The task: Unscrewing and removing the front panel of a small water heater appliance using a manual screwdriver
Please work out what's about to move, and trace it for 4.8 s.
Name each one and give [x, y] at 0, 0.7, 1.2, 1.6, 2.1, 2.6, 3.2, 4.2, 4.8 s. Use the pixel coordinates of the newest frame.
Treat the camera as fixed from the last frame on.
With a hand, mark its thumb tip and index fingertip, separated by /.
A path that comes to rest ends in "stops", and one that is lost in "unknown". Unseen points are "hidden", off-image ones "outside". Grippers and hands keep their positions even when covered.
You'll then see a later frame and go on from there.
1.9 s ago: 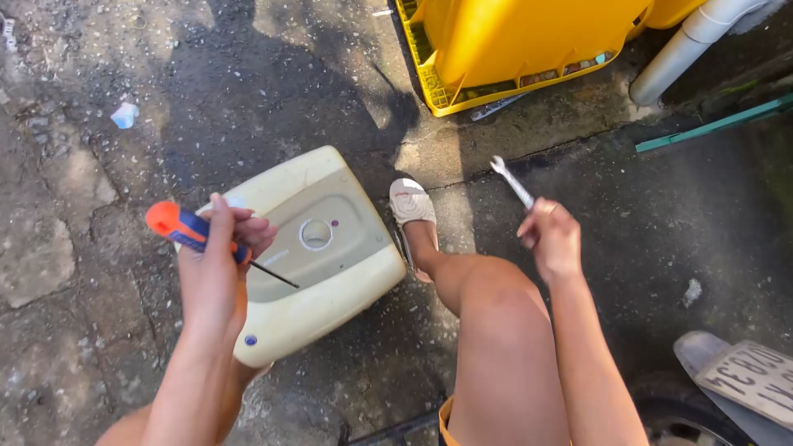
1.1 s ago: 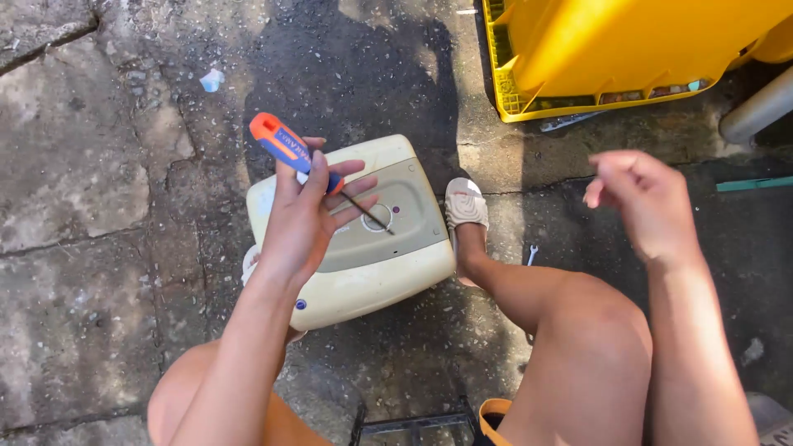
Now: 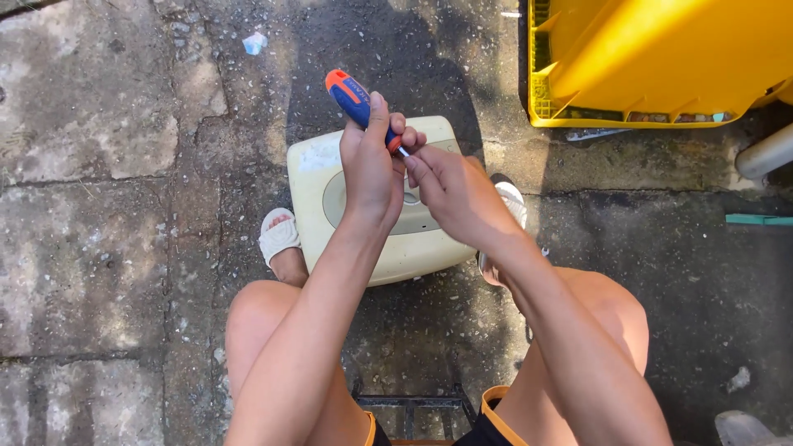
blue and orange screwdriver handle: [361, 109] [340, 129] [217, 106] [304, 157] [332, 130] [356, 124] [382, 143] [517, 269] [522, 279]
metal screwdriver shaft: [406, 154] [384, 174] [401, 211] [442, 98] [441, 111] [470, 97] [485, 109] [492, 235] [487, 234]
left hand: [375, 93]/[384, 104] [335, 69]/[336, 96] [162, 87]/[179, 119] [276, 124]/[291, 142] [309, 105]/[315, 123] [336, 107]/[344, 114] [375, 135]/[393, 127] [444, 219]/[456, 204] [447, 217]/[471, 202]
right hand: [409, 156]/[411, 186] [383, 171]/[383, 197] [406, 257]/[403, 279] [455, 77]/[446, 92] [470, 97]/[456, 104] [495, 86]/[477, 90] [496, 99]/[478, 100] [502, 275]/[500, 247] [503, 256]/[491, 245]

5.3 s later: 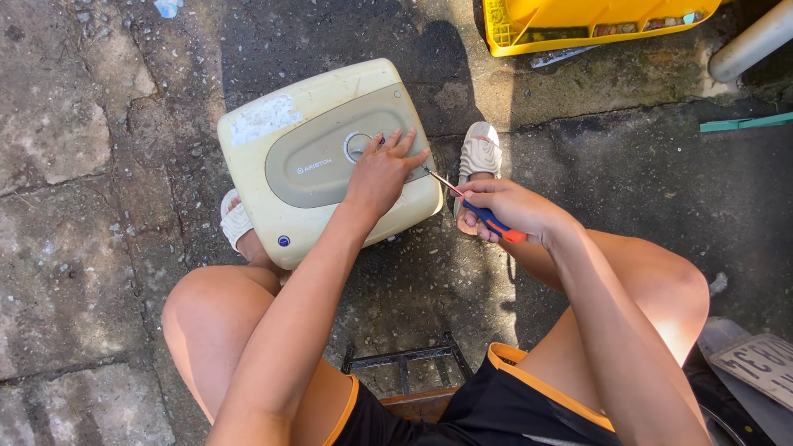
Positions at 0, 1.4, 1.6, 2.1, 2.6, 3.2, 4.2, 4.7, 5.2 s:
blue and orange screwdriver handle: [492, 221] [465, 239] [490, 223] [483, 54] outside outside outside outside [418, 7]
metal screwdriver shaft: [444, 182] [432, 189] [450, 165] [422, 56] [406, 55] [386, 60] [403, 69] [385, 62] [407, 77]
left hand: [407, 174]/[429, 154] [409, 162]/[411, 164] [393, 158]/[398, 156] [358, 139]/[364, 126] [399, 108]/[389, 96] [401, 104]/[391, 94] [402, 106]/[391, 101] stops
right hand: [466, 196]/[455, 192] [453, 219]/[443, 202] [471, 204]/[466, 182] [465, 66]/[469, 53] outside [371, 14]/outside outside outside outside/[417, 3]

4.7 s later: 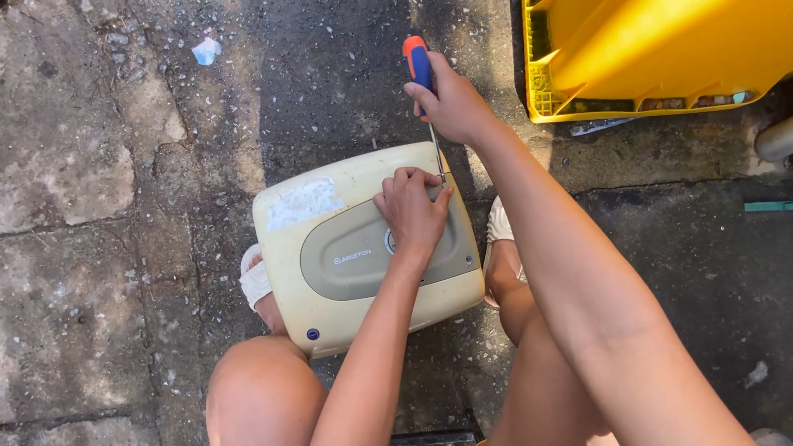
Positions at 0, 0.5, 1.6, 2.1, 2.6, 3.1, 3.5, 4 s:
blue and orange screwdriver handle: [420, 74] [471, 89] [670, 199] [630, 176] [574, 223] [781, 135] [519, 202] [509, 195]
metal screwdriver shaft: [437, 152] [453, 156] [564, 291] [537, 263] [469, 273] [389, 243] [348, 195] [357, 204]
left hand: [449, 189]/[437, 186] [445, 191]/[438, 188] [402, 224]/[408, 204] [385, 225]/[380, 219] [447, 278]/[435, 226] [384, 252]/[400, 278] [314, 192]/[314, 181] [349, 202]/[340, 197]
right hand: [408, 86]/[413, 71] [461, 82]/[469, 83] [657, 195]/[664, 189] [620, 172]/[631, 154] [550, 211]/[587, 209] outside/[771, 130] [522, 201]/[539, 167] [508, 191]/[522, 186]

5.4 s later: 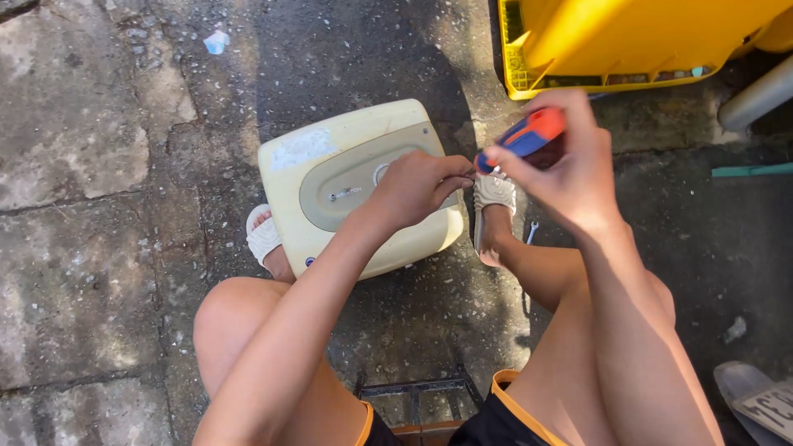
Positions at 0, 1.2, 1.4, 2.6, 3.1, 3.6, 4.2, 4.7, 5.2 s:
blue and orange screwdriver handle: [523, 139] [467, 170] [466, 164] [472, 167] [470, 163] [473, 169] [452, 161] [470, 172] [468, 170]
left hand: [466, 181]/[466, 183] [446, 191]/[451, 180] [455, 190]/[472, 138] [473, 192]/[463, 164] [471, 186]/[454, 168] [472, 189]/[463, 174] [466, 183]/[449, 171] [466, 195]/[466, 168] [459, 193]/[456, 174]
right hand: [489, 154]/[530, 113] [458, 167]/[482, 164] [463, 174]/[466, 163] [462, 173]/[468, 170] [457, 173]/[477, 154] [468, 185]/[484, 156] [457, 179]/[467, 159] [465, 188]/[466, 163] [463, 184]/[454, 160]

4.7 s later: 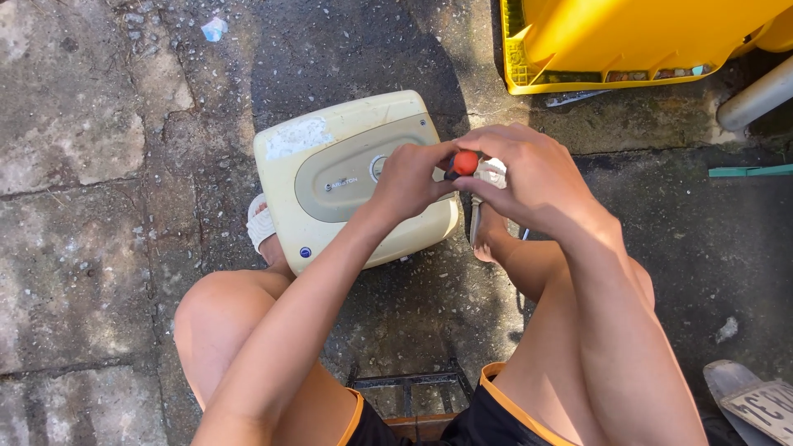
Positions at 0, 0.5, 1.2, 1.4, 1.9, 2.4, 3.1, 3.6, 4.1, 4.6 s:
right hand: [457, 178]/[459, 153] [455, 174]/[446, 150] [456, 164]/[458, 152] [460, 178]/[444, 149] [455, 163]/[460, 145] [451, 165]/[450, 148] [455, 177]/[458, 145] [465, 166]/[458, 145] [468, 169]/[450, 144] [455, 175]/[455, 135]

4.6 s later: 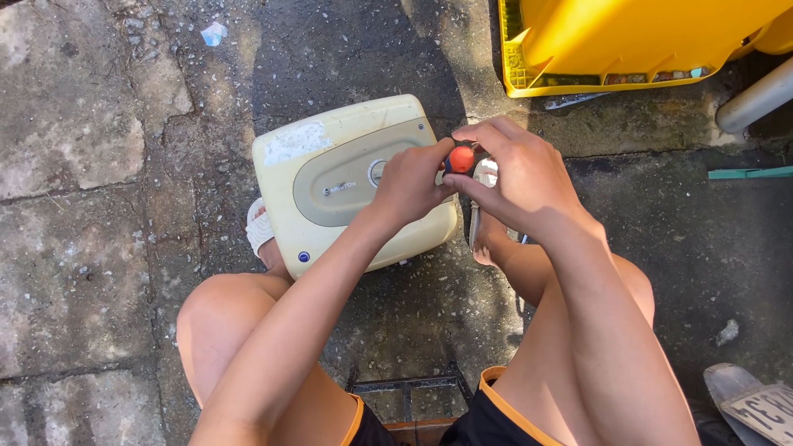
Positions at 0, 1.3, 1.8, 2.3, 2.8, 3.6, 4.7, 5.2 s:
blue and orange screwdriver handle: [460, 160] [461, 153] [299, 71] [148, 96] [274, 94] [429, 76] [439, 79] [437, 73]
metal screwdriver shaft: hidden hidden [388, 136] [267, 127] [320, 134] hidden hidden hidden
small metal screw: hidden hidden [421, 159] [367, 182] [324, 194] hidden hidden hidden
left hand: [461, 184]/[452, 167] [463, 179]/[454, 169] [356, 92]/[352, 92] [203, 92]/[216, 101] [310, 116]/[298, 110] [429, 103]/[430, 86] [431, 113]/[422, 101] [432, 106]/[440, 65]
right hand: [456, 179]/[456, 140] [453, 168]/[453, 123] [432, 180]/[430, 156] [370, 176]/[367, 174] [352, 98]/[350, 109] [423, 86]/[419, 58] [424, 79]/[437, 80] [437, 80]/[414, 51]

